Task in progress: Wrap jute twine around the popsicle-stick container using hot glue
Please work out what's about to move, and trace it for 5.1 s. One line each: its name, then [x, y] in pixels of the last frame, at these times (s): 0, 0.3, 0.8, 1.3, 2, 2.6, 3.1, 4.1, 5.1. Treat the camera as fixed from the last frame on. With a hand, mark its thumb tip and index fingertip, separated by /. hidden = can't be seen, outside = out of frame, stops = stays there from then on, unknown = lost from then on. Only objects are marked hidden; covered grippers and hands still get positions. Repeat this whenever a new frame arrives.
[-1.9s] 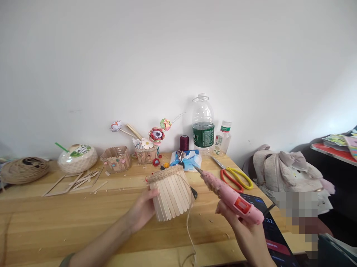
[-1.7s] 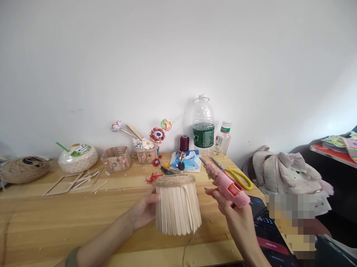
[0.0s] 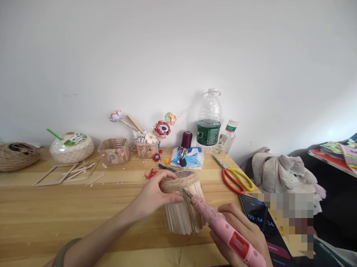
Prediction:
popsicle-stick container: [183, 202] [184, 203] [183, 203] [182, 203] [181, 204] [180, 205] [178, 204] [161, 196] [162, 194]
pink hot glue gun: [224, 231] [224, 233] [225, 231] [228, 228] [232, 221] [229, 219] [223, 198] [217, 192] [217, 192]
jute twine strand: [181, 251] [181, 251] [181, 251] [181, 251] [181, 251] [181, 251] [181, 251] [166, 223] [193, 217]
left hand: [183, 199]/[178, 181] [184, 200]/[178, 182] [184, 198]/[178, 180] [182, 199]/[176, 181] [177, 200]/[174, 182] [173, 201]/[171, 184] [169, 199]/[168, 183] [158, 190]/[156, 175] [156, 189]/[156, 176]
right hand: [214, 230]/[213, 232] [213, 230]/[212, 233] [214, 231]/[214, 236] [217, 228]/[216, 233] [220, 217]/[212, 207] [219, 218]/[221, 229] [215, 200]/[217, 207] [159, 217]/[170, 217] [181, 173]/[179, 177]

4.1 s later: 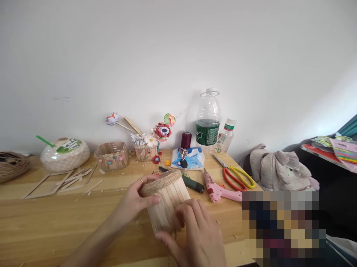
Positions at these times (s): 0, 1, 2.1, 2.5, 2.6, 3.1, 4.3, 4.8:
popsicle-stick container: [166, 202] [166, 199] [168, 199] [167, 199] [167, 199] [173, 215] [165, 209] [164, 208]
jute twine strand: [174, 231] [200, 223] [200, 215] [198, 215] [194, 213] [180, 253] stops
left hand: [162, 196]/[159, 180] [160, 194]/[159, 181] [159, 194]/[158, 182] [157, 194]/[158, 180] [154, 194]/[157, 179] [150, 188]/[160, 171] [153, 219]/[154, 176] [159, 223]/[156, 180]
right hand: [165, 226]/[176, 224] [185, 176]/[184, 181] [185, 173]/[185, 179] [182, 173]/[182, 180] [180, 174]/[183, 180] [190, 191]/[185, 179] [171, 216]/[184, 183] [180, 206]/[185, 219]

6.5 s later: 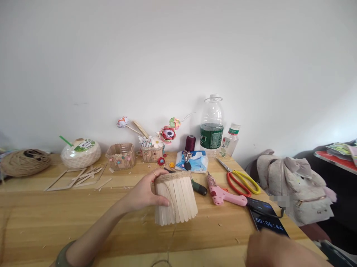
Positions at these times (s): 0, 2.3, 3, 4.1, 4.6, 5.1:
popsicle-stick container: [175, 198] [188, 209] stops
pink hot glue gun: [221, 194] [222, 224] [227, 225] hidden hidden [238, 214]
left hand: [172, 206]/[171, 177] [185, 210]/[181, 187] [184, 210]/[180, 188] [183, 211]/[179, 187] stops
right hand: outside [214, 247]/[214, 228] [217, 239]/[222, 229] unknown

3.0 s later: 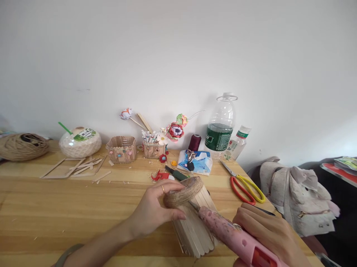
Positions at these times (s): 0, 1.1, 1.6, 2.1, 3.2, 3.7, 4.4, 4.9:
popsicle-stick container: [192, 217] [193, 217] [194, 216] [195, 217] [194, 214] [186, 211] [188, 214] [187, 214]
pink hot glue gun: [237, 239] hidden hidden [253, 229] [226, 194] [250, 201] stops
jute twine strand: [195, 261] [195, 261] [195, 261] [195, 261] [195, 261] [194, 225] [207, 222] [212, 214]
left hand: [189, 217]/[184, 190] [188, 217]/[184, 190] [187, 216]/[183, 190] [186, 216]/[183, 191] [181, 209]/[179, 188] [178, 203]/[176, 185] [179, 210]/[178, 190] [177, 207]/[177, 189]

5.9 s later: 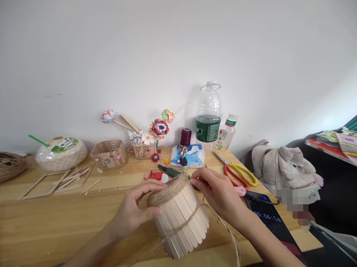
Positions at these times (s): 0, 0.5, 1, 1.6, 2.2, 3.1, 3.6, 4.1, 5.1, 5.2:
popsicle-stick container: [179, 215] [179, 215] [178, 220] [170, 222] [167, 227] [171, 240] [171, 232] [173, 233] [176, 234] [178, 235]
jute twine strand: [206, 205] [210, 207] [203, 260] [203, 260] [203, 260] [196, 240] outside outside [196, 240] [199, 243]
left hand: [162, 209]/[164, 190] [159, 210]/[164, 191] [155, 204]/[164, 187] [161, 198]/[166, 188] [130, 182]/[141, 194] outside/[149, 202] [179, 266]/[144, 206] outside/[148, 205] [195, 262]/[147, 212] [197, 264]/[148, 213]
right hand: [193, 178]/[194, 185] [189, 179]/[192, 187] [190, 187]/[183, 180] [192, 196]/[187, 191] [192, 202]/[185, 194] [201, 246]/[201, 248] [197, 246]/[198, 257] outside [198, 263]/outside outside

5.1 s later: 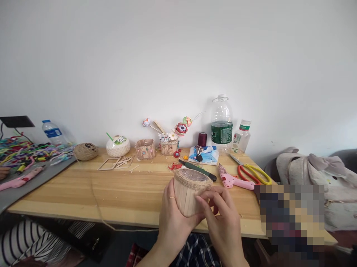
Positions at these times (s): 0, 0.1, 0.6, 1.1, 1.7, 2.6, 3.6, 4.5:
popsicle-stick container: [191, 192] [192, 192] [194, 192] [189, 191] [191, 192] [193, 206] [189, 205] [171, 178]
jute twine strand: [204, 200] [206, 201] [209, 219] [103, 219] stops
left hand: [203, 209]/[173, 178] [204, 209]/[174, 178] [204, 210]/[174, 178] [193, 205]/[174, 177] [187, 213]/[178, 182] [175, 193]/[175, 184] [163, 166]/[164, 176] [185, 194]/[187, 196]
right hand: [202, 195]/[201, 203] [204, 197]/[202, 205] [206, 199]/[205, 207] [223, 208]/[223, 213] [195, 208]/[210, 185] [199, 208]/[196, 190] [195, 209]/[195, 189] [198, 194]/[194, 189]

